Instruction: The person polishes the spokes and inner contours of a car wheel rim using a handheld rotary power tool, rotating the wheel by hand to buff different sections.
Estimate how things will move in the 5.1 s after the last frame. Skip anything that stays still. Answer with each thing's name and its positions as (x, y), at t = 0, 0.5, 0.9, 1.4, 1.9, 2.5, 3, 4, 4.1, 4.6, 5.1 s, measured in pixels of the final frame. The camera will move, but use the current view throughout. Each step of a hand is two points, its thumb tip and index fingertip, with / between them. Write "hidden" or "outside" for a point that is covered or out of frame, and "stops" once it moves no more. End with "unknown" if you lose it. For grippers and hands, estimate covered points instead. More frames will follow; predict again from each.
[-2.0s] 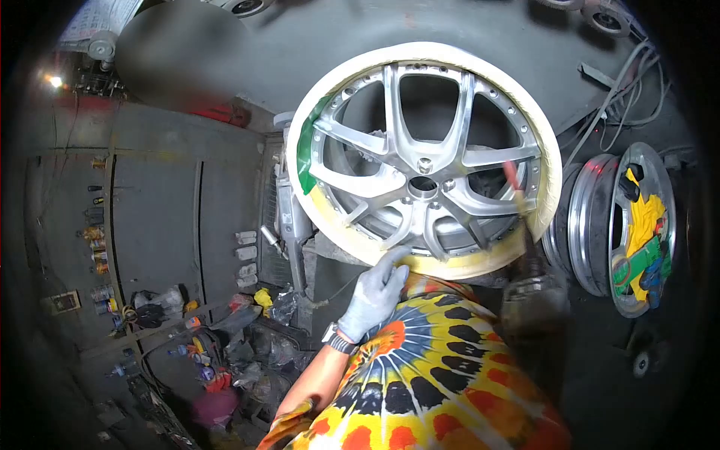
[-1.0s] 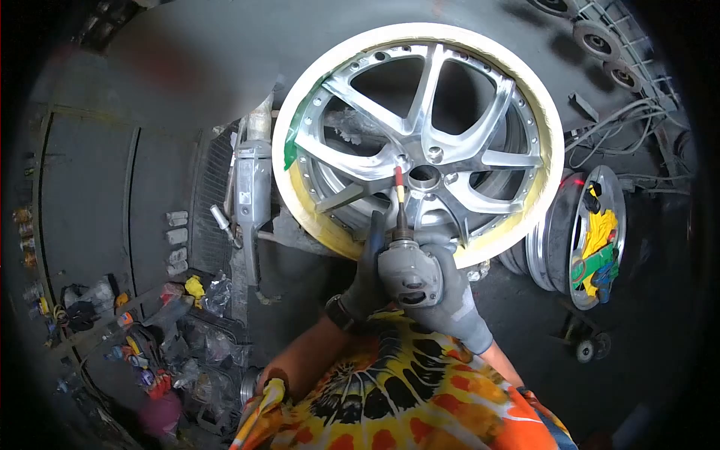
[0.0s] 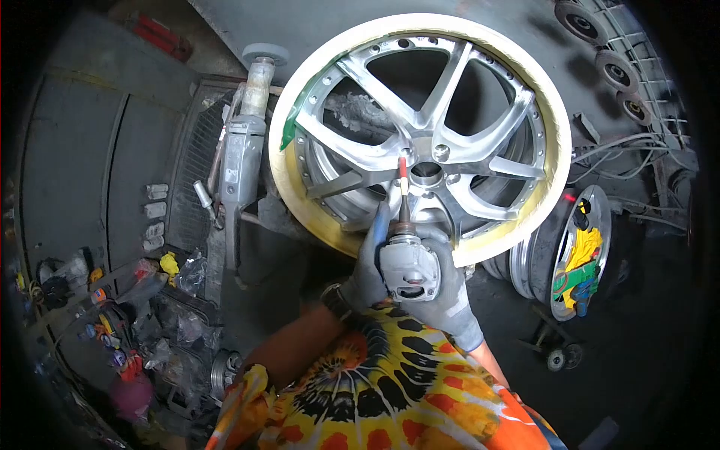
angle grinder with red polishing tip: (407, 261) (398, 261) (375, 265) (401, 272) (443, 287) (469, 275) (491, 272) (337, 252) (318, 245) (266, 223) (257, 214)
left hand: (382, 206)/(434, 226) (371, 207)/(427, 228) (349, 209)/(410, 232) (367, 219)/(417, 235) (417, 235)/(448, 250) (428, 257)/(450, 244) (467, 327)/(484, 295) (298, 224)/(343, 216) (290, 215)/(335, 212) (271, 199)/(316, 209) (272, 191)/(316, 206)
right hand: (395, 292)/(420, 244) (387, 292)/(412, 245) (376, 288)/(390, 246) (394, 300)/(416, 253) (427, 322)/(464, 268) (444, 314)/(493, 268) (462, 330)/(523, 263) (335, 291)/(368, 218) (321, 282)/(348, 211) (278, 270)/(270, 189) (267, 260)/(264, 176)

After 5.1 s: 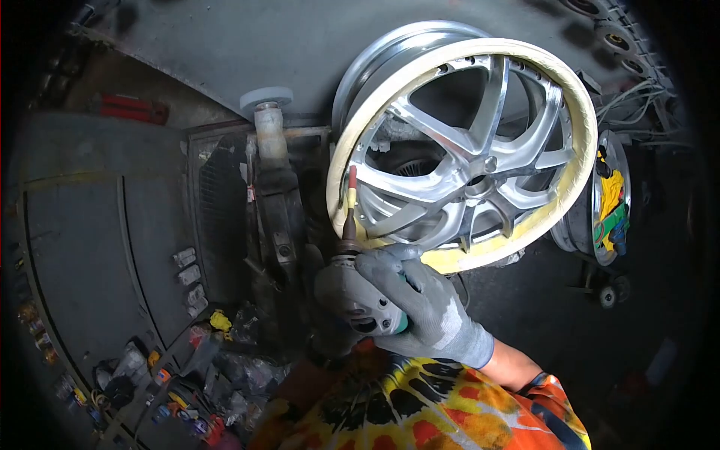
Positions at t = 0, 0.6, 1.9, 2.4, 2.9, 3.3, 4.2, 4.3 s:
angle grinder with red polishing tip: (353, 288) (375, 295) (453, 279) (438, 283) (366, 271) (374, 280) (355, 277) (354, 276)
left hand: (349, 254)/(401, 257) (366, 255)/(423, 266) (409, 226)/(452, 241) (395, 228)/(443, 248) (338, 240)/(383, 263) (358, 241)/(403, 269) (346, 233)/(403, 258) (345, 233)/(402, 258)
right hand: (382, 328)/(364, 260) (401, 335)/(391, 270) (441, 318)/(469, 251) (429, 320)/(452, 256) (392, 320)/(386, 231) (402, 325)/(391, 244) (383, 313)/(366, 247) (382, 312)/(366, 248)

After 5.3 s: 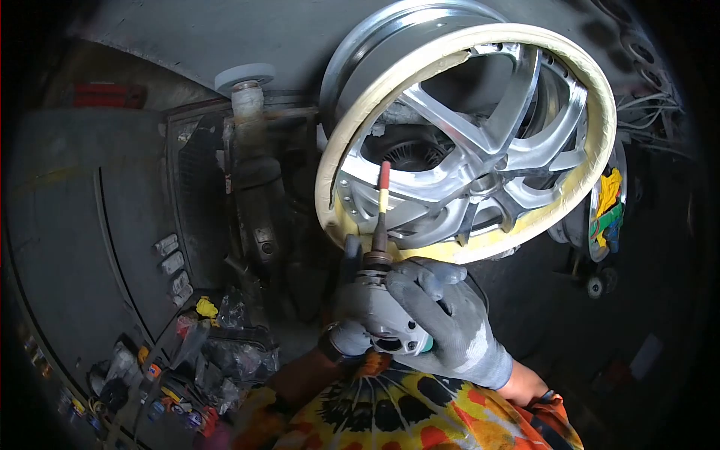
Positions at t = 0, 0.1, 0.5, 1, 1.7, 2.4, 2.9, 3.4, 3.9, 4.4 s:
angle grinder with red polishing tip: (377, 300) (367, 300) (364, 302) (413, 301) (360, 295) (413, 304) (458, 288) (422, 298) (424, 297) (475, 282)
left hand: (334, 242)/(399, 280) (333, 237)/(401, 274) (330, 241)/(407, 276) (373, 239)/(435, 274) (346, 253)/(400, 268) (382, 251)/(432, 265) (428, 237)/(466, 245) (374, 242)/(442, 257) (374, 251)/(443, 265) (432, 231)/(484, 234)
right hand: (398, 337)/(390, 279) (393, 336)/(381, 278) (395, 326)/(383, 278) (424, 337)/(433, 278) (381, 332)/(379, 272) (428, 331)/(432, 283) (467, 316)/(468, 269) (437, 324)/(429, 276) (437, 320)/(428, 273) (482, 306)/(481, 265)

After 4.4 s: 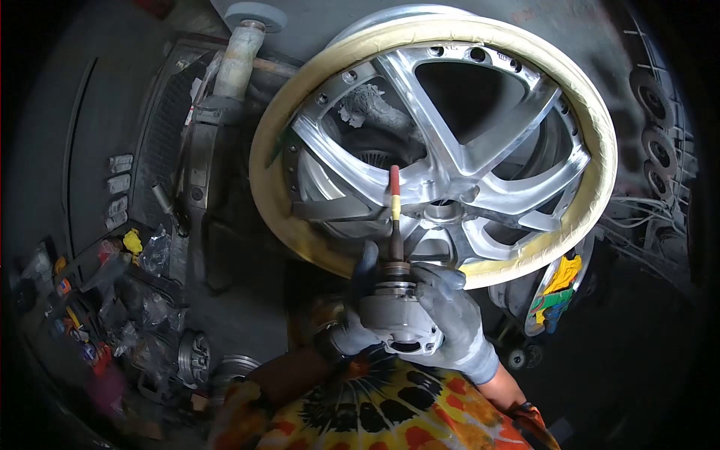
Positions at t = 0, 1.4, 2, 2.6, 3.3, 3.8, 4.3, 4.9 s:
angle grinder with red polishing tip: (397, 309) (340, 303) (403, 314) (348, 317) (370, 311) (379, 310) (310, 297) (375, 315)
left hand: (369, 239)/(425, 262) (305, 243)/(374, 271) (368, 246)/(422, 260) (325, 250)/(389, 271) (339, 244)/(402, 271) (345, 244)/(391, 271) (296, 248)/(352, 277) (337, 263)/(397, 291)
right hand: (396, 338)/(410, 291) (357, 329)/(354, 276) (408, 331)/(415, 298) (367, 333)/(360, 301) (387, 336)/(389, 291) (377, 342)/(393, 289) (322, 327)/(323, 264) (380, 343)/(393, 294)

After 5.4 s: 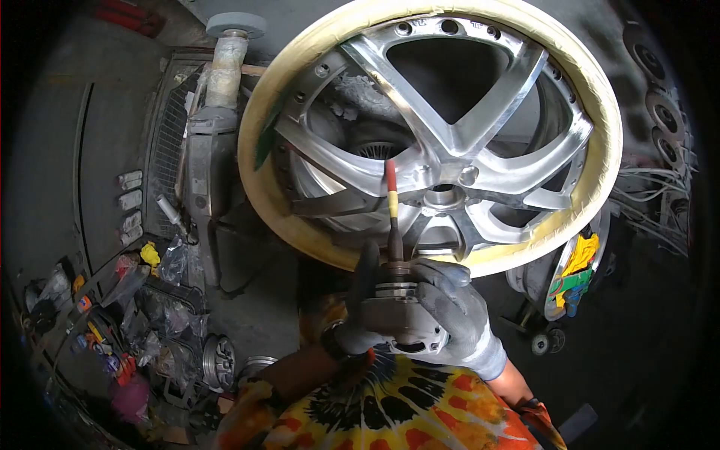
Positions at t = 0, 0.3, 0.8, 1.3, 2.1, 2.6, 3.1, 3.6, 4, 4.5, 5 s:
angle grinder with red polishing tip: (398, 308) (364, 314) (336, 306) (406, 311) (352, 316) (375, 320) (315, 302) (321, 305) (395, 312) (458, 328) (467, 322)
left hand: (358, 243)/(401, 253) (333, 251)/(389, 273) (323, 251)/(381, 278) (374, 242)/(415, 259) (327, 249)/(388, 277) (348, 247)/(410, 280) unknown
right hand: (401, 334)/(412, 290) (369, 338)/(375, 293) (357, 327)/(354, 278) (406, 334)/(419, 293) (365, 336)/(366, 299) (374, 339)/(383, 301) (328, 330)/(326, 283) (343, 335)/(339, 280) (394, 333)/(408, 294) (416, 341)/(450, 298) (448, 333)/(471, 294)

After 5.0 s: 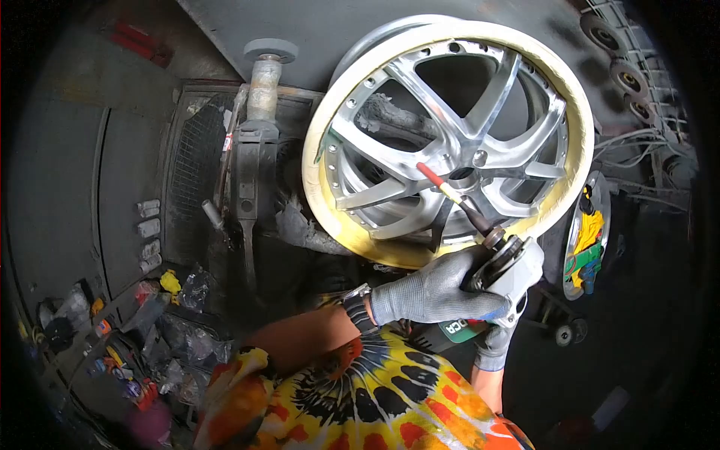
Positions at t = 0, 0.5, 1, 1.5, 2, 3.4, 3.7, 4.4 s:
angle grinder with red polishing tip: (502, 273) (504, 249) (506, 238) (499, 238) (486, 231) (458, 204) (451, 201) (455, 210)
left hand: (491, 308)/(508, 261) (517, 264)/(508, 236) (526, 250)/(507, 222) (508, 251)/(512, 230) (495, 248)/(485, 222) (460, 231)/(476, 202) (449, 233)/(469, 205) (457, 238)/(472, 215)
right hand: (488, 286)/(498, 260) (516, 281)/(507, 249) (525, 267)/(515, 236) (516, 266)/(507, 235) (499, 265)/(493, 234) (478, 247)/(459, 215) (468, 244)/(455, 212) (470, 254)/(459, 217)

